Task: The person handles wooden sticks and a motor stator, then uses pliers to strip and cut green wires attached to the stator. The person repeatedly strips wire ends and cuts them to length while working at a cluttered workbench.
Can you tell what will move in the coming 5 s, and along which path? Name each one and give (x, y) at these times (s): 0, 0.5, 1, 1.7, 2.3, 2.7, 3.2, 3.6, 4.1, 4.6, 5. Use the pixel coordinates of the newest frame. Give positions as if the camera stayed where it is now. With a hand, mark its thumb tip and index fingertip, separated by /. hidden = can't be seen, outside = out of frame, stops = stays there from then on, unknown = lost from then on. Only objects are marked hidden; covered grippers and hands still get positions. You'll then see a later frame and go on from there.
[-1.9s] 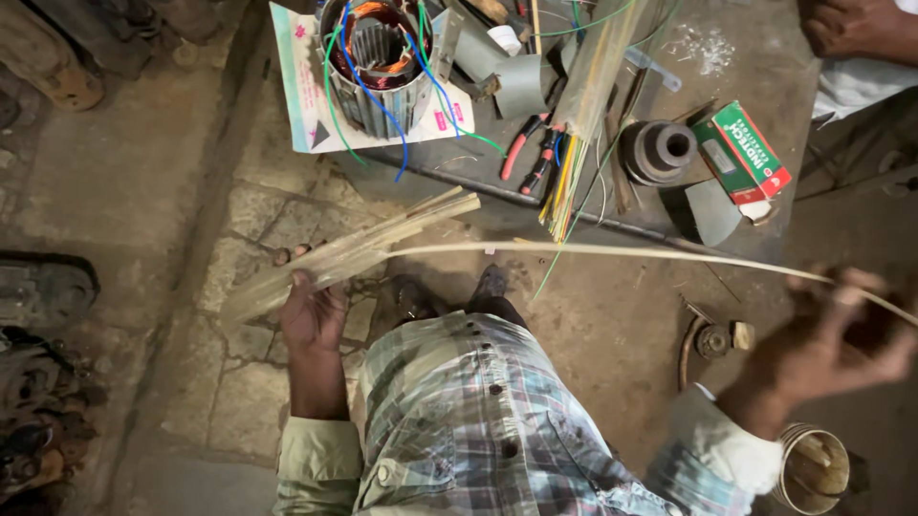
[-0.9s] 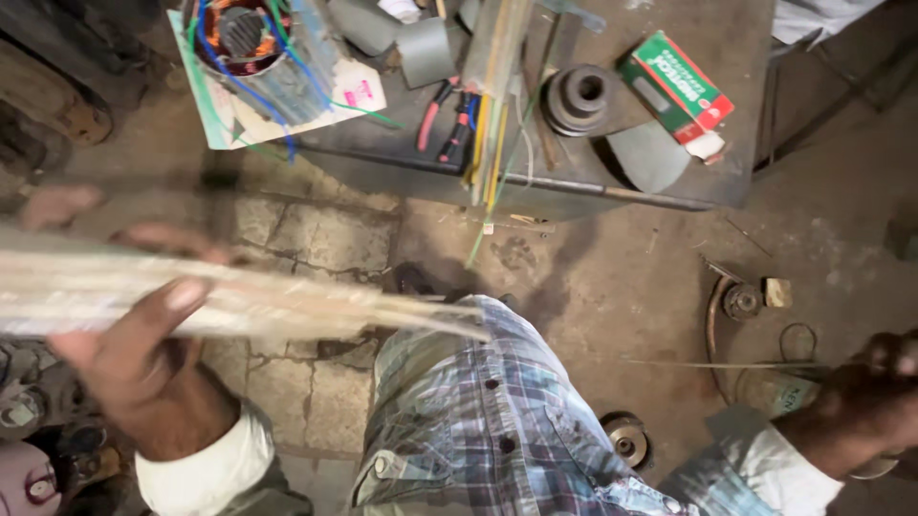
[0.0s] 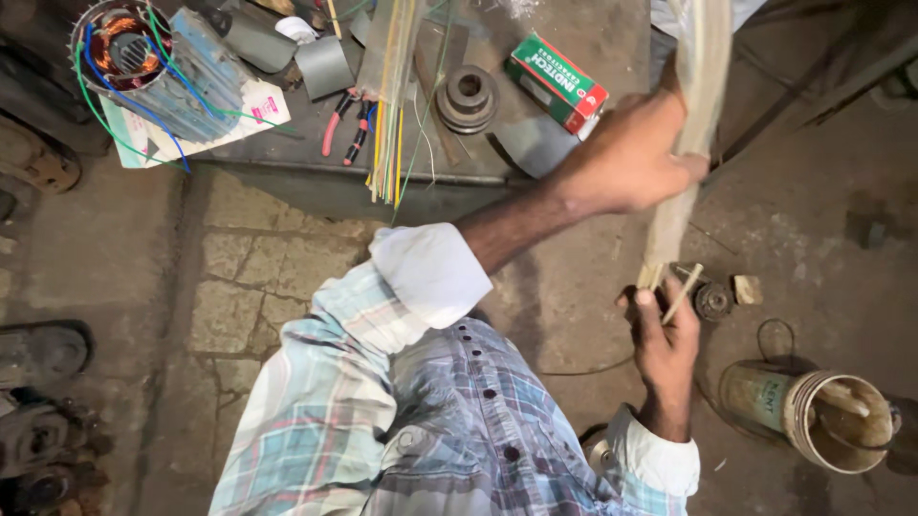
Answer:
clear plastic packet of beige sticks: (694, 129) (799, 91) (688, 52) (446, 65) outside stops
long thin flexible beige stick: (631, 361) (590, 329) (545, 287) (492, 252) (306, 264) (148, 235) (12, 126) (26, 75) outside outside outside
loose length of green wire: hidden hidden hidden hidden hidden hidden hidden outside (398, 45) (305, 22) (205, 51)
left hand: (698, 165)/(690, 105) (717, 209)/(732, 154) (626, 151)/(647, 65) (364, 216)/(361, 204) (295, 257)/(310, 226) (104, 216)/(137, 223) (26, 133)/(58, 140) (43, 77)/(72, 84) outside/(46, 6) outside (30, 18)/outside
right hand: (642, 292)/(641, 277) (607, 287)/(604, 278) (550, 242)/(552, 230) (447, 177)/(455, 164) (324, 276)/(311, 264) (253, 210)/(262, 203) outside outside outside/(424, 4) (294, 8)/(322, 10) (210, 52)/(216, 43)

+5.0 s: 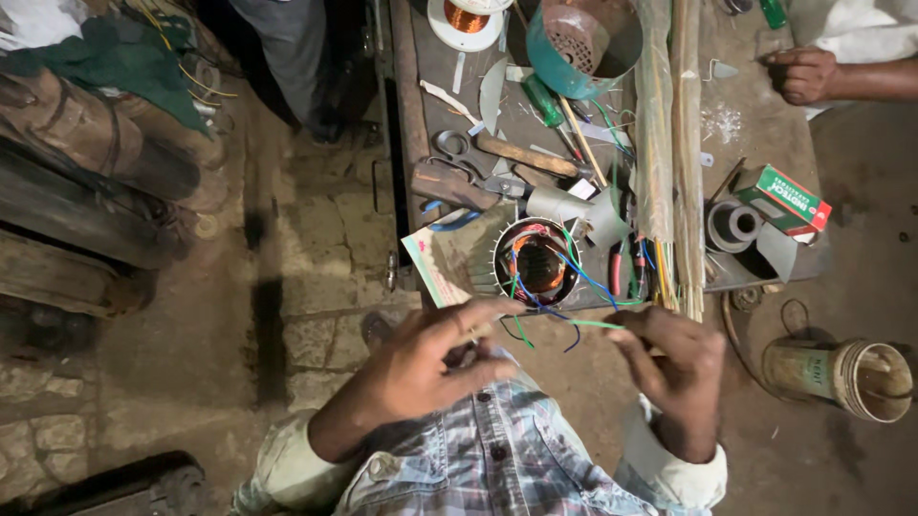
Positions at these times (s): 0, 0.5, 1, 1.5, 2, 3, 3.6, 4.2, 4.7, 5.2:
long thin flexible beige stick: (470, 335) (461, 339) (490, 336) (496, 436) (497, 369) (469, 360) (503, 398) (499, 401) (502, 402) (541, 412)
loose length of green wire: (602, 325) (549, 340) (547, 347) (592, 317) (606, 316) (579, 311) (601, 330) (597, 335) (599, 336) (616, 342)
left hand: (504, 369)/(513, 309) (508, 339)/(509, 321) (518, 338)/(522, 313) (529, 441)/(537, 416) outside/(514, 496) (500, 511)/(494, 480) outside outside outside outside
right hand: (616, 329)/(620, 319) (565, 349)/(568, 333) (550, 364)/(554, 342) (609, 329)/(609, 320) (620, 323)/(622, 317) (592, 319)/(597, 313) (613, 339)/(618, 333) (608, 345)/(613, 338) (610, 344)/(614, 337) (628, 352)/(631, 344)

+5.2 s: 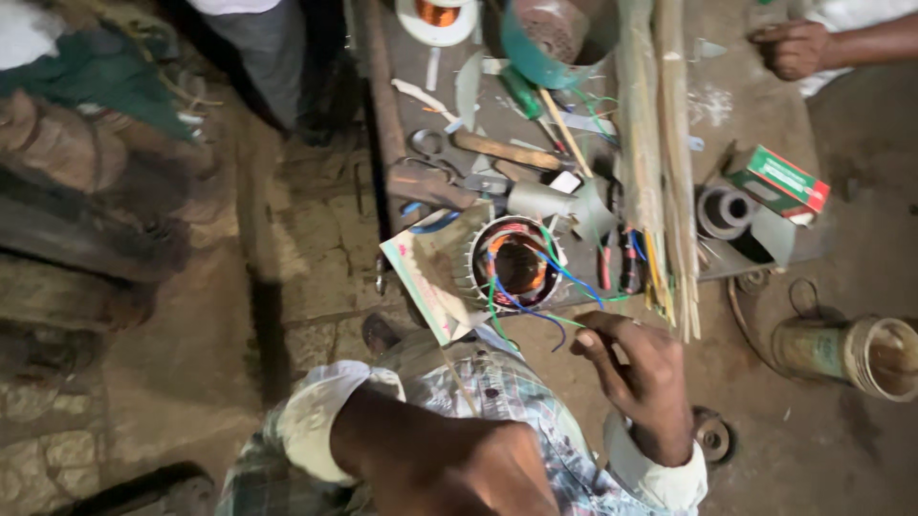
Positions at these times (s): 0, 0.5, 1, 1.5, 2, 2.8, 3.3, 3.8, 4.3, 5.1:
long thin flexible beige stick: (462, 387) (496, 392) (483, 391) (473, 385) (466, 378) (456, 325) (453, 304) (451, 302) (465, 273) (450, 236)
loose length of green wire: (571, 322) (586, 328) (586, 323) (580, 319) (575, 315) (609, 287) (611, 251) (626, 239) (593, 245) (618, 256)
left hand: outside/(475, 504) outside/(503, 512) outside outside outside/(486, 503) (487, 293)/(476, 236) (502, 336)/(473, 279) (510, 322)/(482, 271) (510, 289)/(476, 249) (503, 250)/(489, 237)
right hand: (581, 332)/(585, 324) (598, 341)/(601, 329) (598, 335)/(604, 327) (590, 332)/(598, 326) (587, 325)/(594, 320) (624, 291)/(624, 284) (624, 255)/(620, 250) (640, 240)/(633, 237) (602, 246)/(605, 246) (627, 257)/(626, 258)

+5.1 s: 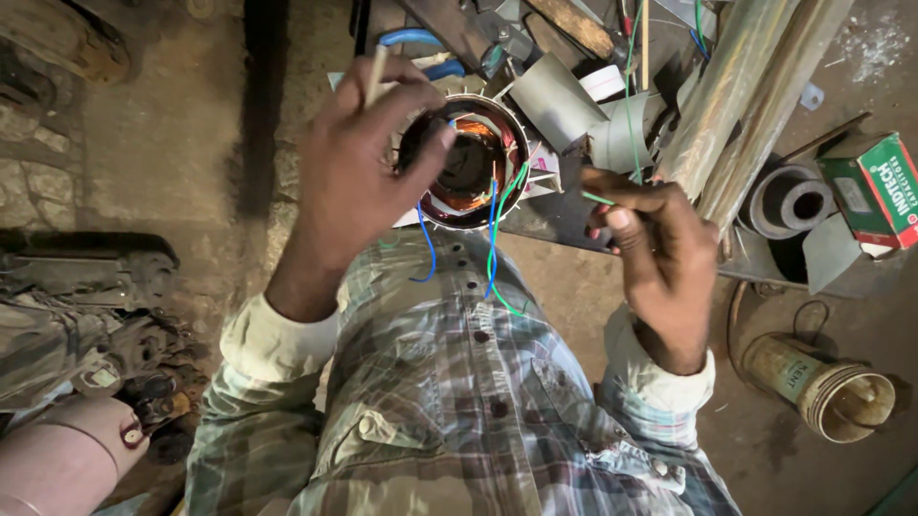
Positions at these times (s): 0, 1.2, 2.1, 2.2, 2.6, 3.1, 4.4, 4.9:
long thin flexible beige stick: (376, 79) (330, 120) (322, 119) (322, 118) (330, 125) stops
loose length of green wire: (601, 201) (485, 130) (472, 128) (472, 127) (478, 132) (472, 127) stops
motor stator with copper windings: (466, 162) (496, 215) stops
right hand: (611, 207)/(610, 207) (497, 142)/(504, 122) (485, 141)/(494, 120) (485, 141)/(492, 120) (492, 145)/(501, 122) (481, 135)/(488, 114) (485, 141)/(488, 111) (482, 134)/(489, 112)

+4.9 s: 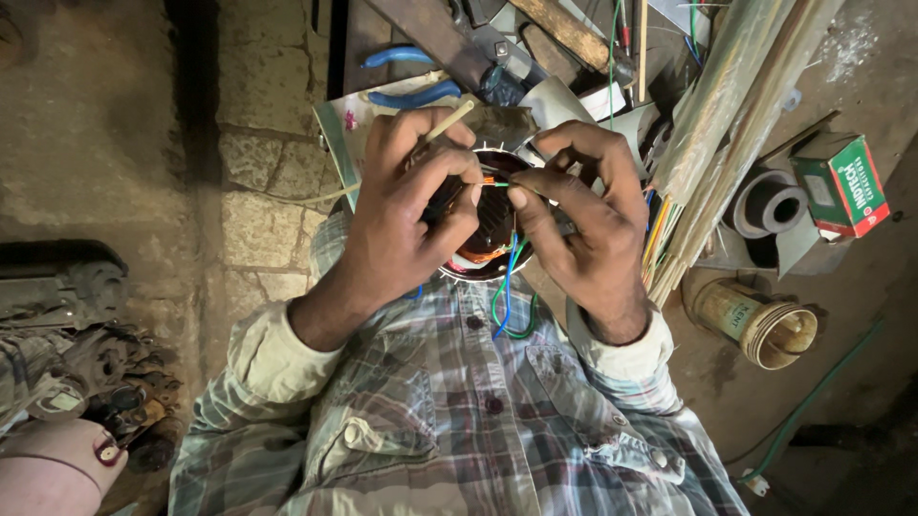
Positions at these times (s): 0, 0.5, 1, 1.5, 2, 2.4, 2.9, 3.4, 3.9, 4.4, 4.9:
long thin flexible beige stick: (353, 188) (334, 178) (315, 157) (299, 140) (291, 137) (293, 136) (291, 133) (291, 133) stops
loose length of green wire: (502, 185) (503, 176) (479, 160) (461, 147) (452, 142) (451, 140) (448, 138) (447, 137) (444, 136) (443, 135) (441, 127)
left hand: (469, 198)/(467, 171) (465, 190)/(455, 161) (456, 169)/(452, 152) (442, 153)/(431, 137) (431, 152)/(420, 131) (435, 149)/(424, 132) (430, 145)/(423, 132) (428, 142)/(422, 131) (425, 142)/(420, 130) (426, 142)/(418, 129) (423, 136)/(413, 125)
right hand: (516, 193)/(523, 172) (513, 181)/(518, 158) (488, 167)/(496, 148) (471, 157)/(479, 133) (462, 152)/(468, 133) (459, 151)/(469, 129) (458, 149)/(468, 124) (456, 148)/(466, 122) (454, 147)/(464, 122) (455, 147)/(465, 123) (455, 138)/(466, 116)

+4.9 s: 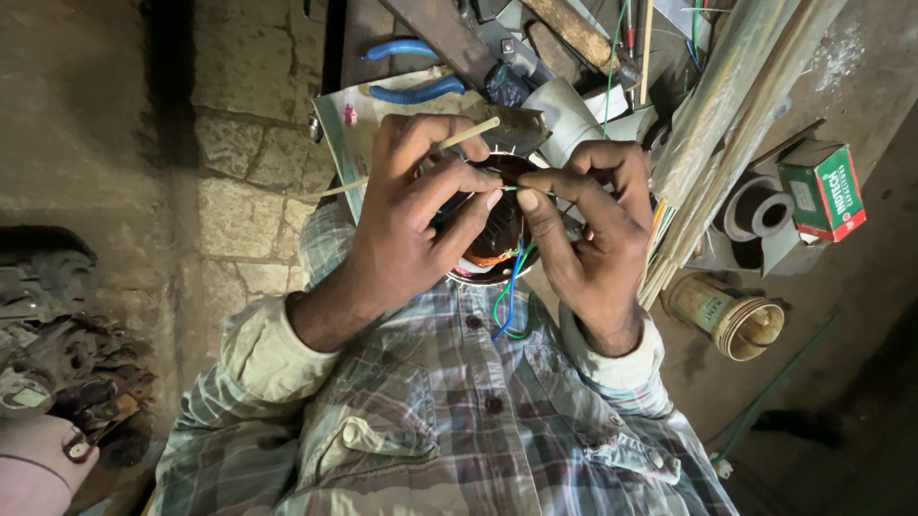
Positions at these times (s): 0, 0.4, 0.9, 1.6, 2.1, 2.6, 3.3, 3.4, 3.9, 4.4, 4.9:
loose length of green wire: (511, 188) (515, 186) (512, 185) (515, 190) (512, 186) (521, 184) (516, 192) (518, 192) (510, 185) (530, 187) (512, 187)

